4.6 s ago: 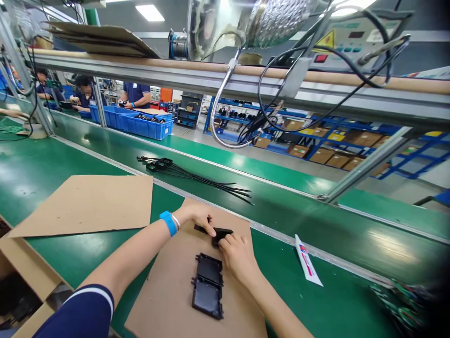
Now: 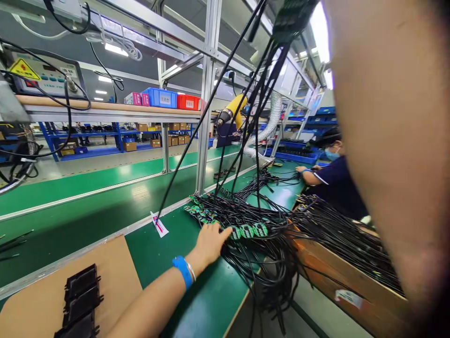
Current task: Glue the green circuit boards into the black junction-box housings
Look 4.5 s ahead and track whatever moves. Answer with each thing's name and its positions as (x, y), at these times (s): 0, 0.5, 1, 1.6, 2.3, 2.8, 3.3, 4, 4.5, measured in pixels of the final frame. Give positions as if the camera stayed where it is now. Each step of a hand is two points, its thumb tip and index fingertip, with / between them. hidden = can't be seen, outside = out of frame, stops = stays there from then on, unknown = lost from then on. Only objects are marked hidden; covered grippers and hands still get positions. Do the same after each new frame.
bunch of green circuit boards with black cables: hidden (255, 75) (189, 33) hidden outside outside outside outside outside
left hand: (232, 241)/(232, 230) (169, 174)/(170, 182) (130, 38)/(193, 108) unknown

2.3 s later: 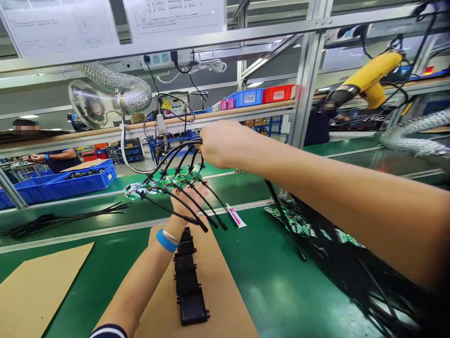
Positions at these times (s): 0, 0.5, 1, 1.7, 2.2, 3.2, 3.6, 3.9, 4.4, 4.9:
bunch of green circuit boards with black cables: (165, 184) (152, 198) (140, 206) (149, 228) (158, 236) (184, 281) hidden hidden hidden hidden
round green circuit board with cables: hidden hidden hidden hidden hidden (185, 247) (186, 233) (182, 232) stops
round green circuit board with cables: hidden hidden hidden hidden hidden (189, 274) (185, 271) (185, 271) (185, 270) (186, 247)
round green circuit board with cables: hidden hidden hidden hidden hidden (181, 310) (173, 297) stops
left hand: (180, 177)/(202, 177) (146, 226)/(177, 202) (134, 218)/(180, 205) (149, 255)/(183, 237) (157, 289)/(175, 263) (164, 296)/(158, 292) (162, 242)/(160, 249) (157, 241)/(157, 245) (168, 261)/(169, 264) (172, 247)/(172, 253)

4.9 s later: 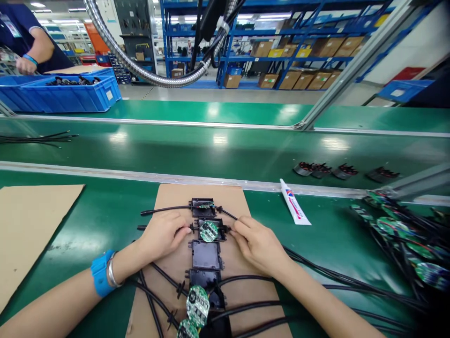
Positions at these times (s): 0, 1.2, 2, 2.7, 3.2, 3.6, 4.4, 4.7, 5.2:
round green circuit board with cables: (198, 305) (208, 269) (203, 258) stops
round green circuit board with cables: (188, 330) (188, 330) outside (205, 309) (204, 295) (206, 291) stops
left hand: (189, 229)/(187, 232) (185, 265)/(188, 256) outside/(181, 331) (172, 301)/(184, 287) (165, 305)/(177, 296) outside (148, 336)/outside (159, 243)/(161, 244) (166, 203)/(167, 205)
right hand: (236, 230)/(238, 240) (231, 273)/(229, 269) outside/(199, 329) (246, 306)/(241, 306) (242, 307)/(232, 300) outside outside (250, 255)/(245, 253) (234, 206)/(232, 209)

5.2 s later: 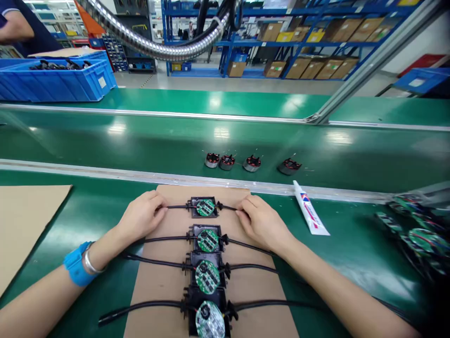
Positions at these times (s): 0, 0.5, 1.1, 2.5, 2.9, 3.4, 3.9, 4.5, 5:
white glue tube: (310, 210) (304, 199) (206, 192) (190, 184) (197, 183) (193, 179) (190, 208) (199, 220) (201, 211)
left hand: (163, 208)/(164, 209) (169, 210)/(167, 210) (200, 172)/(207, 187) (208, 253)/(210, 225) (208, 253)/(210, 225) (208, 252)/(209, 225) (208, 288)/(216, 267) (205, 293)/(214, 265) (205, 292)/(214, 264)
right hand: (240, 211)/(238, 214) (294, 201)/(301, 202) (212, 224)/(214, 180) (191, 162)/(199, 179) (199, 158)/(204, 174) (196, 157)/(202, 175) (198, 186)/(198, 207) (206, 196)/(208, 217) (209, 188)/(210, 208)

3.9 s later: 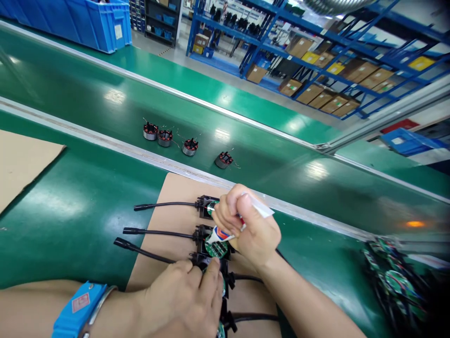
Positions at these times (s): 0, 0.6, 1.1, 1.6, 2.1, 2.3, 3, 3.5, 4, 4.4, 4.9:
white glue tube: (239, 221) (252, 239) (251, 227) (279, 242) (234, 285) (243, 293) (260, 295) outside outside outside outside
left hand: (215, 299)/(223, 276) (212, 304)/(220, 274) (211, 303)/(220, 272) (212, 319)/(220, 287) outside/(207, 321) outside/(207, 318) outside/(206, 320) outside outside outside outside
right hand: (245, 193)/(236, 217) (257, 209)/(250, 233) (260, 199)/(251, 222) (294, 211)/(282, 237) (246, 256)/(237, 285) (251, 261)/(243, 290) (276, 266)/(264, 292) (327, 324)/outside outside outside outside

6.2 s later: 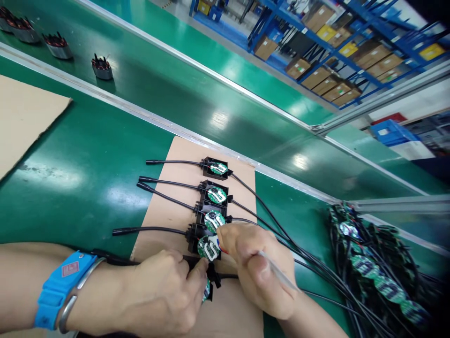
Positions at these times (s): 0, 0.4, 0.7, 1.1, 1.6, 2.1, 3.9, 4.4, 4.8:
white glue tube: (253, 260) (263, 315) (242, 308) (255, 323) (260, 308) (258, 303) (325, 189) (312, 208) (312, 208)
right hand: (267, 263)/(253, 274) (322, 321)/(282, 333) (281, 312)/(252, 325) (295, 331)/outside (295, 311)/(269, 323) (289, 308)/(265, 322) (318, 195)/(318, 187) (244, 280)/(239, 279) (249, 337)/(233, 329)

